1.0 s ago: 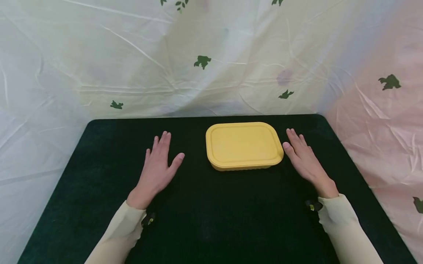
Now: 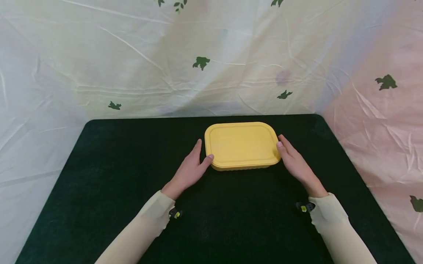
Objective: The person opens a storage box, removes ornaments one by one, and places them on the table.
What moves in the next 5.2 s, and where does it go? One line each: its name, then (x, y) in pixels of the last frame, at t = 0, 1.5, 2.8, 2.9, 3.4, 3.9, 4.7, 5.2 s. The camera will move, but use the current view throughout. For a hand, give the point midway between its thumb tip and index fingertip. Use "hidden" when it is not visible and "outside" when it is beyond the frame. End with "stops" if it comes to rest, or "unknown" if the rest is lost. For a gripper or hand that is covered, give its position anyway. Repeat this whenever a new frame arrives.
yellow box lid: (242, 144) (242, 143) (230, 144) (226, 145) (209, 147) (191, 149) (164, 155) (147, 158)
left hand: (207, 146) (210, 147) (191, 148) (187, 148) (167, 149) (148, 151) (119, 157) (103, 159)
right hand: (280, 139) (278, 139) (271, 141) (269, 142) (250, 149) (231, 156) (204, 159) (187, 163)

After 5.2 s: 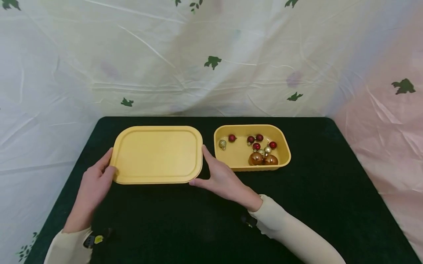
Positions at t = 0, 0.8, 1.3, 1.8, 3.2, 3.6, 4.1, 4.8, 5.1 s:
left hand: (115, 154) (117, 156) (124, 163) (127, 166) (200, 154) (216, 155) unknown
right hand: (196, 161) (190, 161) (190, 161) (189, 165) (240, 159) (253, 155) stops

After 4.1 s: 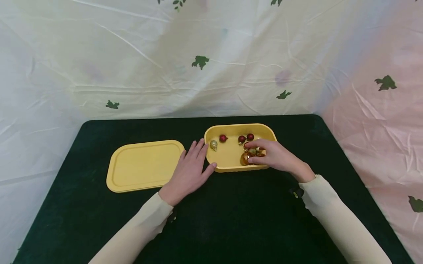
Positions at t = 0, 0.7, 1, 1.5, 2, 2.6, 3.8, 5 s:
large copper ball ornament: (247, 158) (246, 158) (246, 155) (247, 153) (243, 167) (234, 188) (233, 192) (241, 197)
right hand: (248, 154) (245, 157) (246, 154) (247, 153) (243, 168) (233, 188) (232, 191) (243, 149)

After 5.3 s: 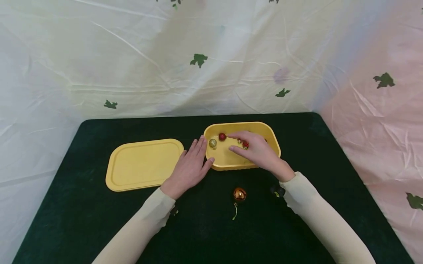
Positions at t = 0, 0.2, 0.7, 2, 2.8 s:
small glittery gold ball ornament: (213, 143) (213, 143) (213, 143) (218, 142) (236, 145)
right hand: (229, 142) (223, 140) (214, 140) (216, 141) (234, 144)

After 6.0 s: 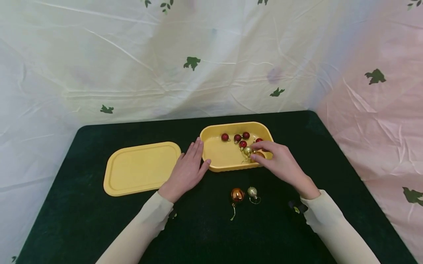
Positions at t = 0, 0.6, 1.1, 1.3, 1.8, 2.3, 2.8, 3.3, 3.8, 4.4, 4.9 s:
small shiny red ball ornament: (243, 144) (243, 144) (243, 143) (243, 143) (241, 142) (246, 142) (254, 148) (262, 158) (267, 171) (267, 178) (265, 186)
right hand: (251, 152) (240, 140) (238, 144) (238, 146) (237, 146) (242, 145) (250, 150) (259, 160) (264, 174) (266, 181) (263, 188)

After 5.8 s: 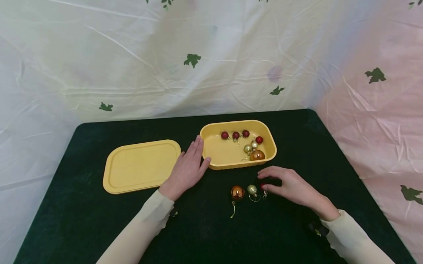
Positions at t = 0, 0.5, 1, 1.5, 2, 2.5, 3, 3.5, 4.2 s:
small shiny gold ball ornament: (248, 148) (248, 148) (248, 148) (248, 148) (248, 148) (247, 148) (247, 146) (250, 142) (267, 143)
right hand: (262, 182) (263, 155) (253, 142) (248, 145) (243, 148) (243, 149) (244, 145) (248, 141) (265, 142)

